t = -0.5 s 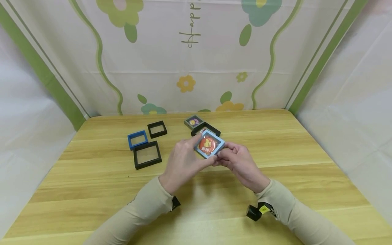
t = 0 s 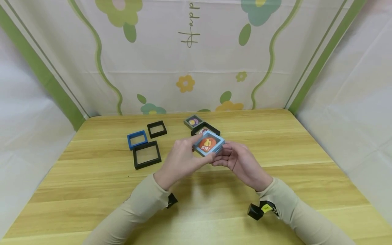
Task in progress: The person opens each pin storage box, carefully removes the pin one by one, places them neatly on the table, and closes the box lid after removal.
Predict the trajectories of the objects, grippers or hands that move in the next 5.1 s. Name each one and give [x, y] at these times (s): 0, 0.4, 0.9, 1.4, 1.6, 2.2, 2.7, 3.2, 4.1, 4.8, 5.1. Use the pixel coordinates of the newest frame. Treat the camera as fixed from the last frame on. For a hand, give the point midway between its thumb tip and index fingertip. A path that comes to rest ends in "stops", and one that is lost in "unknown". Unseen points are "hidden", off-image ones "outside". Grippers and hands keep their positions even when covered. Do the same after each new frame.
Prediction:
light blue pin storage box: [209, 144] [209, 144] [208, 145] [208, 146] [208, 145] [206, 144] [206, 144] [207, 148] [211, 153] [210, 152] [208, 151]
round orange pin: [208, 144] [207, 144] [207, 144] [209, 147] [208, 147] [206, 147] [206, 147] [208, 152] [213, 157] stops
left hand: [209, 145] [209, 146] [208, 145] [207, 139] [205, 136] [202, 134] [202, 132] [205, 136] [210, 141] [208, 142] [206, 138]
right hand: [217, 146] [216, 148] [216, 149] [215, 152] [215, 150] [214, 151] [218, 147] [217, 144] [213, 155] [216, 160] [217, 157]

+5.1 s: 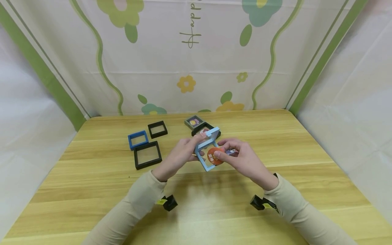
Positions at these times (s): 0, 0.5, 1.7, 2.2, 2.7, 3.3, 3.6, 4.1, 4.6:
light blue pin storage box: [209, 151] [204, 146] [203, 144] [204, 145] [204, 145] [204, 145] [202, 144] [184, 134] [174, 134]
round orange pin: [216, 156] [226, 144] [232, 170] [236, 169] [233, 169] [232, 172] stops
left hand: [207, 139] [200, 134] [198, 133] [200, 133] [200, 133] [200, 133] [199, 131] [180, 122] [171, 122]
right hand: [218, 157] [227, 143] [233, 168] [235, 166] [233, 165] [231, 168] [230, 166] [231, 164] [231, 163]

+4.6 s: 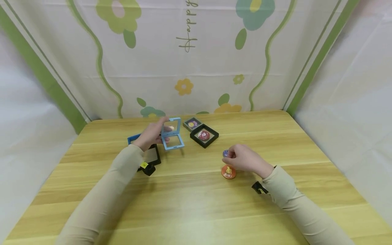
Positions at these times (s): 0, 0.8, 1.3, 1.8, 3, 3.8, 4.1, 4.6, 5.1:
left hand: [169, 124] [168, 127] [168, 128] [167, 128] [169, 140] [171, 146] stops

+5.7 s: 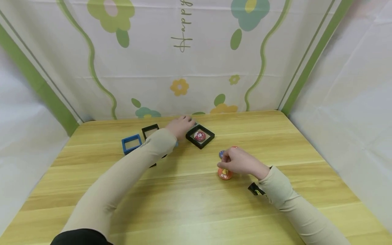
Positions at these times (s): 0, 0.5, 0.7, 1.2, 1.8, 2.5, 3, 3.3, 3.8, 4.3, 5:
black pin storage box: [200, 136] [200, 136] [201, 137] [203, 138] [202, 132] [207, 129] [210, 132] [207, 135] [207, 141] [204, 145] [203, 146]
round red and white pin: [200, 136] [200, 136] [201, 137] [203, 138] [201, 132] [206, 129] [210, 132] [206, 134] [205, 141] [203, 145] [200, 147]
left hand: [190, 129] [198, 132] [200, 133] [201, 136] [200, 132] [204, 131] [207, 133] [207, 140] [207, 144] [207, 149] [208, 148]
right hand: [222, 168] [222, 168] [223, 168] [222, 168] [222, 168] [221, 164] [219, 155] [217, 149] [213, 148] [212, 149] [209, 149]

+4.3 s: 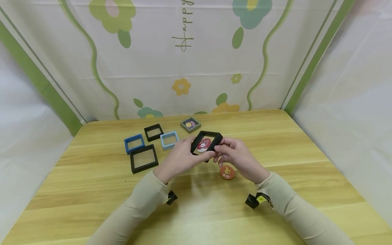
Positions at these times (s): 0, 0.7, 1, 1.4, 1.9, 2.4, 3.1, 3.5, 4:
left hand: [208, 149] [210, 148] [210, 150] [212, 150] [210, 147] [208, 143] [207, 142] stops

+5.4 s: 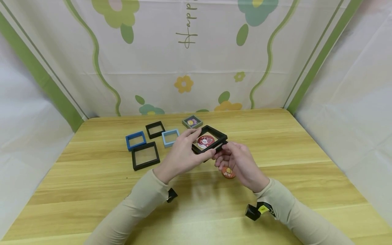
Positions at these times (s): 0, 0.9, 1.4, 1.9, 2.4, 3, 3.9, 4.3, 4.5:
black pin storage box: [208, 142] [204, 144] [203, 143] [200, 143] [201, 145] [209, 151] [207, 152] [204, 149] [203, 147]
round red and white pin: [206, 142] [204, 144] [202, 145] [200, 147] [203, 148] [209, 154] [213, 152] [214, 151] [215, 149]
left hand: [208, 139] [200, 130] [197, 128] [194, 125] [196, 132] [204, 136] [205, 136] [203, 134] [200, 133]
right hand: [219, 149] [216, 154] [215, 156] [214, 159] [212, 146] [208, 155] [214, 154] [214, 152] [215, 151]

